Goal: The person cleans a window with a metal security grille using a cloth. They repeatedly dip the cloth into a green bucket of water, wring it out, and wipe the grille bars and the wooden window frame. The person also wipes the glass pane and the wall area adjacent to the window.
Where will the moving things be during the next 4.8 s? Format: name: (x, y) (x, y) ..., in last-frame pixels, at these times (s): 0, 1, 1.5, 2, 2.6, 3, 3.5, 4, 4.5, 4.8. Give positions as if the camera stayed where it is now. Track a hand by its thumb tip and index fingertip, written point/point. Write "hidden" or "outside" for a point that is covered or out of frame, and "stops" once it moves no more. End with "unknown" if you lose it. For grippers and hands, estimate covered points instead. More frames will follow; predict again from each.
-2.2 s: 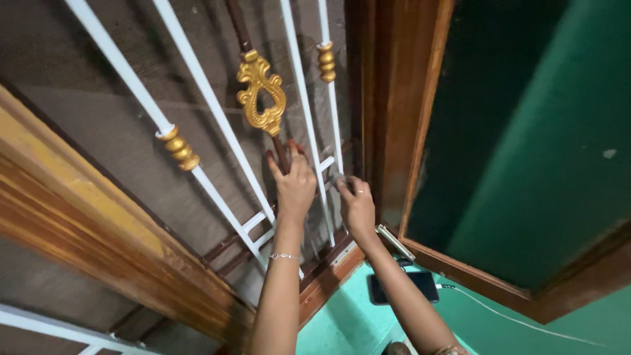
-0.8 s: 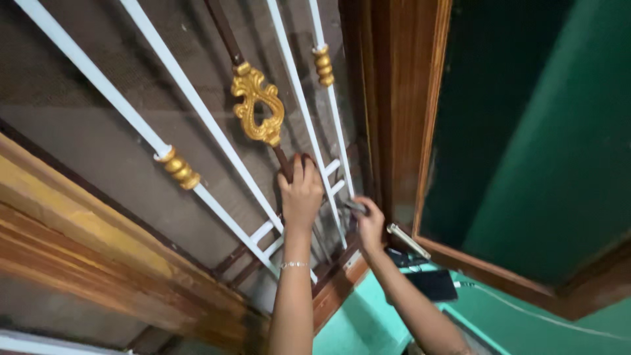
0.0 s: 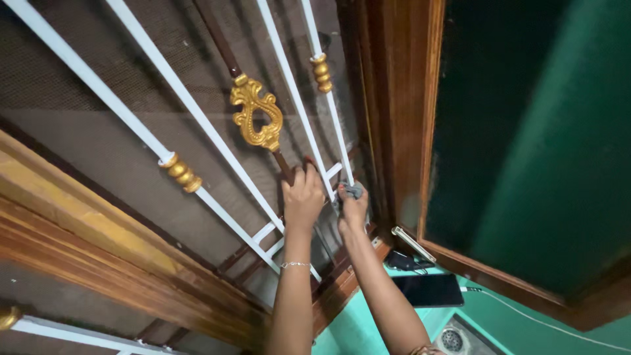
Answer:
small grey cloth: (350, 191) (384, 218) (380, 242) (386, 246) (373, 248) (359, 233) (342, 166) (327, 179) (339, 191) (325, 204)
left hand: (314, 182)/(309, 162) (315, 182)/(311, 169) (335, 227)/(337, 199) (301, 221)/(298, 192) (268, 234)/(264, 208) (277, 222)/(271, 211) (280, 211)/(274, 191) (280, 210)/(275, 197) stops
right hand: (341, 187)/(353, 181) (392, 215)/(388, 203) (389, 235)/(381, 225) (386, 246)/(387, 235) (376, 244)/(376, 236) (363, 225)/(359, 215) (338, 183)/(323, 164) (335, 191)/(323, 171) (333, 196)/(335, 181) (329, 216)/(317, 200)

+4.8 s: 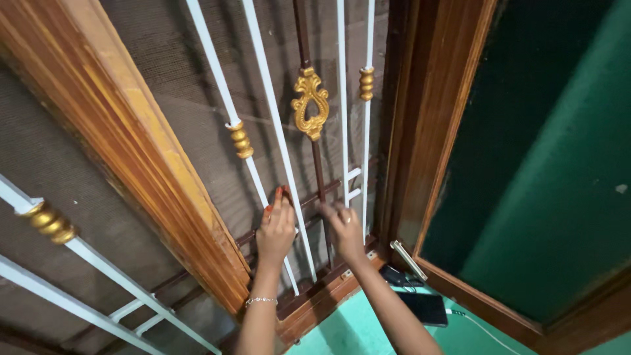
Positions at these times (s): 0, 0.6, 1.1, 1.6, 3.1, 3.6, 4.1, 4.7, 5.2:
small grey cloth: (329, 210) (314, 203) (316, 247) (311, 248) (361, 221) (342, 226) (324, 231) (312, 148) (319, 195)
right hand: (332, 222)/(323, 205) (305, 200)/(309, 189) (314, 248)/(313, 235) (321, 262)/(308, 242) (377, 215)/(365, 210) (316, 208)/(305, 183) (328, 240)/(323, 235) (324, 171)/(316, 151) (330, 217)/(312, 198)

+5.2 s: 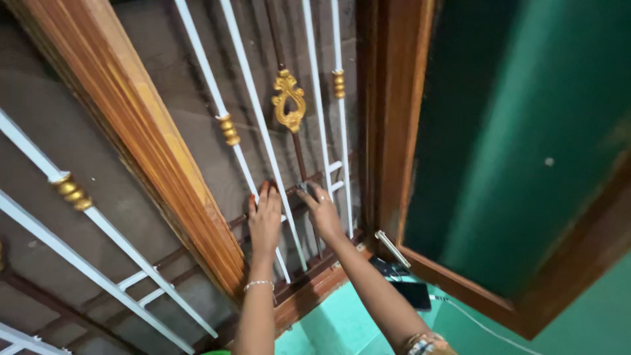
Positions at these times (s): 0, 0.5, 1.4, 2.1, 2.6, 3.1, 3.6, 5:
small grey cloth: (307, 189) (362, 209) (383, 211) (343, 173) (340, 138) (340, 194) (349, 156) (343, 163)
left hand: (271, 208)/(275, 192) (279, 220)/(279, 203) (324, 195)/(341, 171) (322, 195)/(327, 179) (317, 191)/(323, 174) (308, 193)/(322, 171) (312, 187)/(320, 162) (313, 186)/(308, 169)
right hand: (317, 211)/(300, 193) (358, 214)/(359, 204) (382, 217)/(387, 203) (337, 174)/(342, 166) (342, 150)/(335, 138) (341, 201)/(339, 191) (350, 174)/(356, 152) (355, 167)/(354, 156)

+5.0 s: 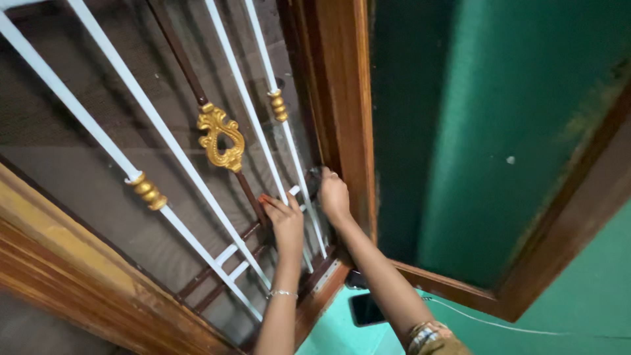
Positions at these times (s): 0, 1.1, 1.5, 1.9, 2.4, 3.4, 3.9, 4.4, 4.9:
small grey cloth: (314, 178) (339, 209) (323, 187) (318, 180) (320, 184) (324, 192) (325, 202) (332, 236) (326, 226)
left hand: (287, 206)/(279, 190) (288, 203)/(281, 186) (292, 204)/(285, 187) (293, 205)/(286, 188) (294, 204)/(291, 185) (289, 202)/(287, 182) (283, 206)/(280, 189) stops
right hand: (328, 181)/(325, 170) (339, 213)/(346, 203) (329, 193)/(328, 181) (322, 190)/(322, 186) (332, 183)/(324, 169) (334, 207)/(335, 203) (329, 227)/(328, 218) (336, 255)/(335, 251) (332, 243)/(333, 238)

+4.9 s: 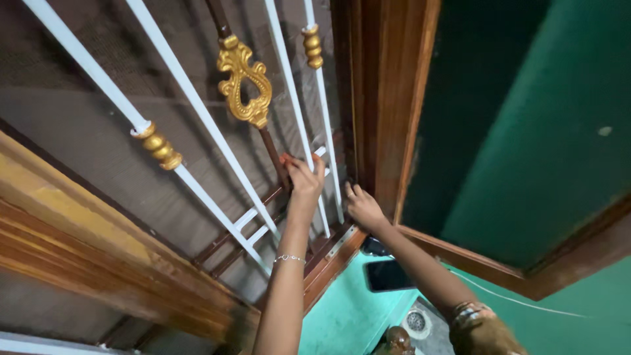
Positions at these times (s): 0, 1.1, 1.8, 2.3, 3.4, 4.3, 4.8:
small grey cloth: (347, 189) (374, 240) (274, 345) outside outside outside outside
left hand: (306, 171)/(305, 154) (318, 175)/(314, 150) outside outside outside outside outside
right hand: (352, 207)/(353, 202) (386, 240)/(378, 226) (281, 344)/(271, 334) outside outside outside outside

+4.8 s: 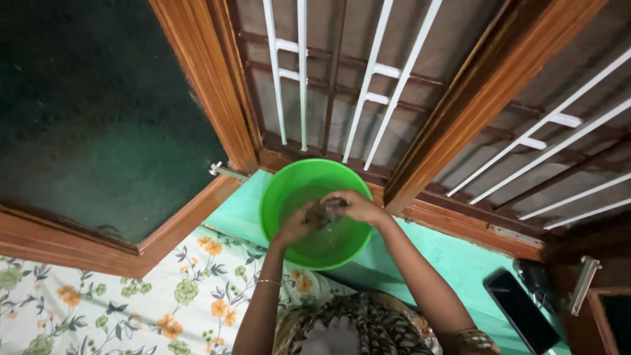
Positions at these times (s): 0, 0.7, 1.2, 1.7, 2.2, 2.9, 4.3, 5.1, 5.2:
small grey cloth: (324, 212) (324, 203) (306, 202) (327, 198) (346, 188) (308, 202) (418, 212) (511, 249) (510, 249)
left hand: (322, 224)/(322, 204) (323, 193)/(324, 190) (303, 198)/(309, 192) (300, 171)/(297, 161) (330, 199)/(329, 177) (310, 207)/(315, 195) (408, 210)/(409, 200) (504, 219)/(524, 215) (508, 212)/(518, 206)
right hand: (330, 212)/(324, 203) (333, 191)/(331, 194) (339, 185)/(335, 184) (335, 200)/(329, 190) (361, 176)/(345, 179) (308, 194)/(316, 198) (434, 206)/(425, 203) (513, 247)/(514, 232) (513, 246)/(510, 234)

